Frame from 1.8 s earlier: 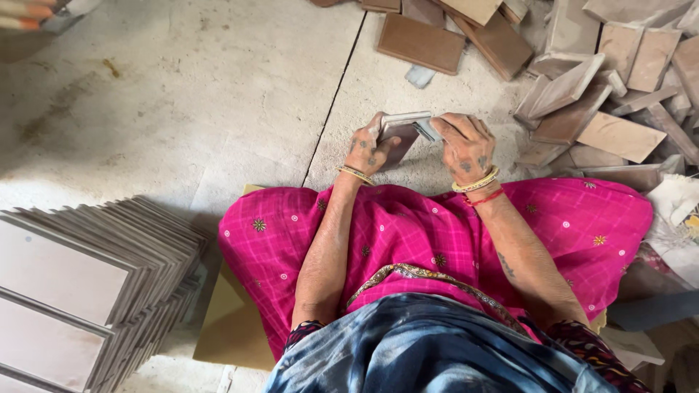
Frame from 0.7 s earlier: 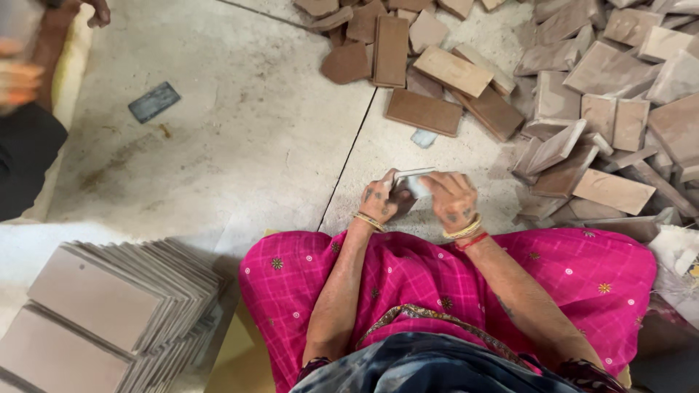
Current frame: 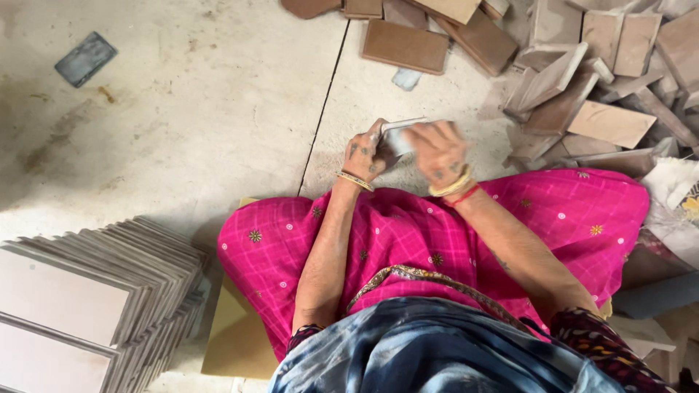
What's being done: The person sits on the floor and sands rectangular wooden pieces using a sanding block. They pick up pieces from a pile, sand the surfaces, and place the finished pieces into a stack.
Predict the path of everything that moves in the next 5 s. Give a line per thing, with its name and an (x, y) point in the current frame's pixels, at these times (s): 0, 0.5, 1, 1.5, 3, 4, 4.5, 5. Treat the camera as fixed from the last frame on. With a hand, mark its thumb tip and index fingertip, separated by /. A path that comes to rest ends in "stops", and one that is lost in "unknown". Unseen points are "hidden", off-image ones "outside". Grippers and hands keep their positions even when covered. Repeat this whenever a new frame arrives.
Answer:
small bunch of rectangular brown tiles: (393, 136) (383, 142) (380, 140) (379, 141) (379, 147) (385, 147) (381, 147) (395, 153)
blue-grey sanding pad: (402, 141) (465, 138) (436, 154) (422, 145) (414, 136) (372, 147) (438, 126) (349, 145)
left hand: (391, 150)/(389, 127) (382, 143)/(374, 127) (380, 133)/(371, 114) (360, 146)/(346, 125) (359, 154)/(347, 136) (364, 156)/(355, 144) (363, 152)/(347, 130) (355, 158)/(354, 142)
right hand: (410, 136)/(409, 133) (462, 142)/(465, 138) (435, 158)/(442, 155) (420, 146)/(424, 140) (429, 147)/(418, 122) (388, 150)/(375, 134) (430, 134)/(432, 126) (363, 152)/(356, 131)

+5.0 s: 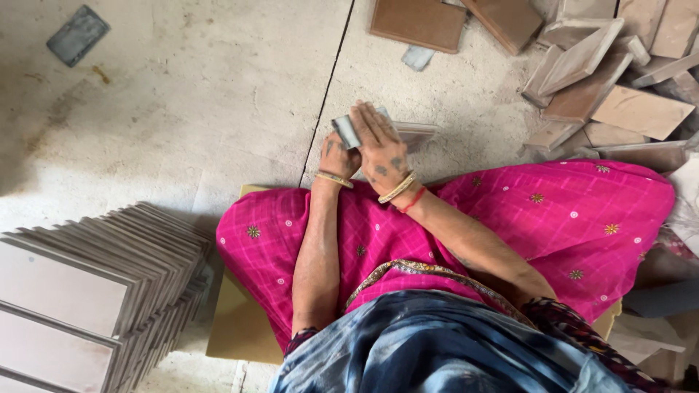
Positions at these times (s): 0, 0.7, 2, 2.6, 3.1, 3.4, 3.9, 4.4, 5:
small bunch of rectangular brown tiles: (404, 135) (402, 135) (377, 129) (368, 133) (383, 131) (393, 129) (379, 129) (380, 127) (388, 129)
blue-grey sanding pad: (355, 128) (354, 138) (375, 118) (365, 121) (410, 127) (441, 132) (368, 120) (367, 124) (421, 129)
left hand: (362, 140)/(361, 123) (358, 146)/(358, 119) (377, 132)/(372, 111) (362, 130)/(357, 115) (367, 130)/(357, 109) (371, 129)/(360, 106) (368, 133)/(370, 110) (362, 136)/(366, 113) (375, 129)/(362, 104)
right hand: (370, 136)/(363, 113) (369, 134)/(359, 116) (393, 111)/(392, 111) (387, 116)/(383, 116) (416, 124)/(419, 123) (450, 134)/(443, 127) (374, 120)/(382, 125) (377, 125)/(380, 130) (424, 129)/(418, 120)

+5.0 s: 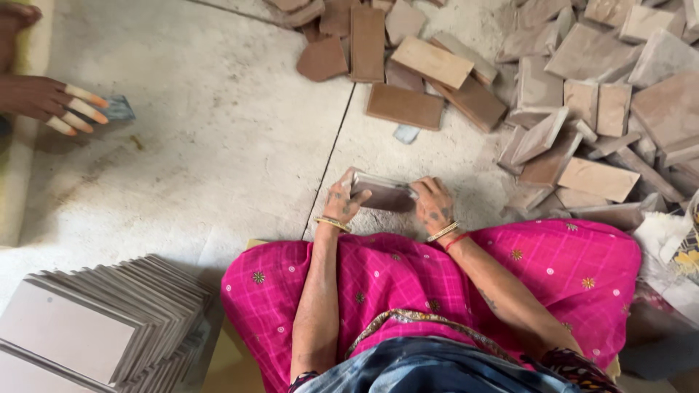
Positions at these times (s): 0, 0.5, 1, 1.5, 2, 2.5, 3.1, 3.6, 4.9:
small bunch of rectangular brown tiles: (383, 193) (378, 189) (372, 188) (382, 193) (369, 197) (385, 177) (397, 180) (398, 184) (403, 180)
blue-grey sanding pad: (413, 193) (380, 181) (369, 182) (420, 195) (407, 196) (441, 189) (432, 172) (424, 179) (447, 172)
left hand: (371, 193)/(360, 172) (370, 188)/(363, 173) (363, 188)/(362, 169) (363, 191)/(355, 177) (355, 203)/(355, 180) (380, 181)/(370, 163) (392, 185)/(378, 162) (391, 189)/(382, 167) (393, 185)/(384, 167)
right hand: (416, 193)/(410, 186) (395, 180)/(393, 180) (377, 182)/(378, 183) (417, 191)/(419, 189) (411, 200)/(410, 189) (429, 188)/(437, 184) (444, 176)/(437, 168) (438, 181)/(430, 176) (449, 180)/(451, 176)

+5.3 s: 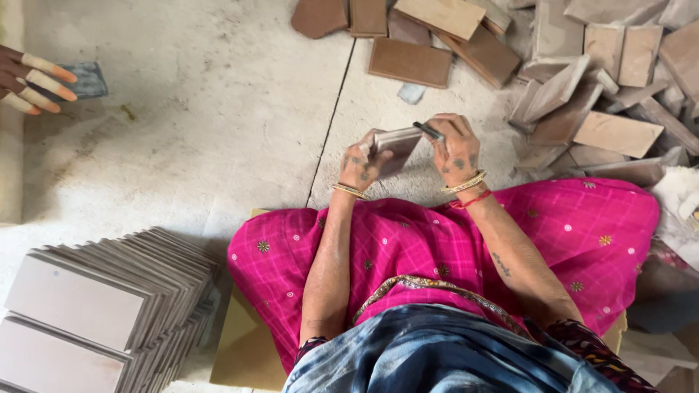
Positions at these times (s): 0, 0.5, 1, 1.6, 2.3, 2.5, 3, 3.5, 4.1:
small bunch of rectangular brown tiles: (395, 148) (396, 155) (390, 159) (400, 147) (382, 157) (385, 162) (380, 156) (383, 157) (384, 161)
blue-grey sanding pad: (429, 131) (411, 144) (401, 147) (426, 125) (381, 157) (361, 168) (420, 143) (419, 151) (393, 159)
left hand: (393, 153)/(388, 136) (399, 161)/(393, 145) (403, 163)/(392, 140) (407, 159)/(399, 142) (377, 170)/(370, 163) (370, 176)/(364, 167) (371, 167)/(357, 150) (373, 165)/(361, 152) (381, 173)/(380, 154)
right hand: (432, 134)/(432, 125) (408, 146)/(395, 124) (405, 149)/(387, 127) (420, 135)/(418, 111) (381, 162)/(378, 139) (371, 165)/(360, 144) (417, 143)/(416, 126) (429, 155)/(425, 146) (413, 155)/(404, 153)

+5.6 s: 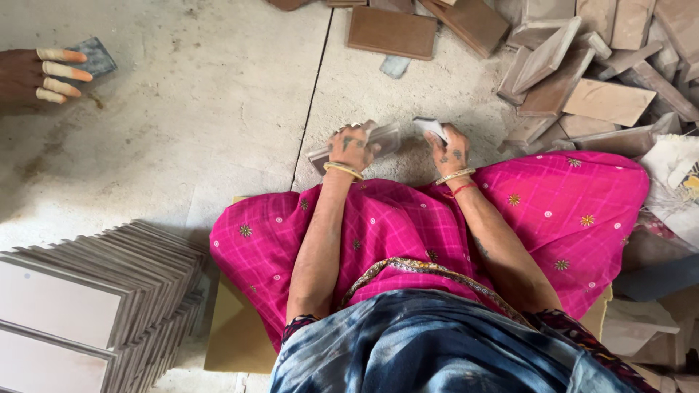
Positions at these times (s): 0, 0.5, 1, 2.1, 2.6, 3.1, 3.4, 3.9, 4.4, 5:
small bunch of rectangular brown tiles: (366, 145) (387, 131) (392, 137) (375, 128) (366, 136) (363, 130) (360, 129) (360, 134) (371, 127) (371, 126)
blue-grey sanding pad: (430, 128) (430, 122) (390, 139) (429, 127) (376, 123) (422, 129) (396, 121) (386, 117) (348, 130) (347, 117)
left hand: (380, 146)/(375, 123) (382, 135)/(368, 108) (390, 144)/(395, 119) (357, 135)/(349, 108) (352, 147)/(346, 110) (348, 129)/(333, 116) (330, 118)/(330, 113) (301, 127)/(337, 116) (302, 128)/(342, 108) (307, 129)/(346, 110)
right hand: (426, 129)/(436, 130) (435, 122)/(435, 117) (412, 134)/(403, 131) (425, 131)/(431, 128) (384, 125)/(384, 121) (422, 131)/(425, 125) (393, 131)/(402, 109) (378, 131)/(391, 102) (348, 151)/(353, 108) (344, 134)/(348, 94)

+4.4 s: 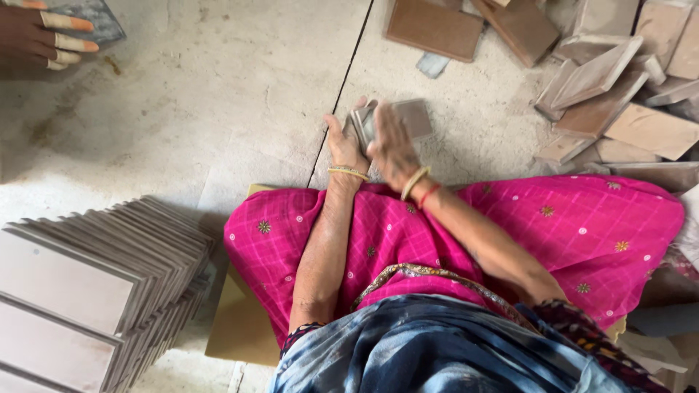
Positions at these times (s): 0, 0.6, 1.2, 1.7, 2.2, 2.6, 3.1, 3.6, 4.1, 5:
small bunch of rectangular brown tiles: (393, 122) (393, 122) (379, 131) (392, 129) (389, 119) (393, 119) (396, 125) (343, 62) (271, 123) (53, 323)
blue-grey sanding pad: (370, 123) (370, 109) (388, 129) (420, 112) (386, 105) (382, 108) (424, 105) (424, 110) (434, 93) (440, 83)
left hand: (322, 115)/(365, 99) (328, 117)/(369, 101) (320, 127)/(350, 120) (340, 110)/(370, 99) (347, 95)/(388, 77) (351, 93)/(393, 74) (374, 100)/(374, 101) (303, 115)/(298, 90) (288, 181)/(250, 165) (98, 340)/(77, 363)
right hand: (369, 146)/(378, 101) (366, 127)/(374, 85) (379, 139)/(393, 106) (411, 111)/(432, 83) (387, 113)/(393, 73) (389, 120)/(387, 80) (413, 101)/(432, 70) (418, 118)/(436, 87) (423, 106)/(442, 70) (431, 97)/(447, 63)

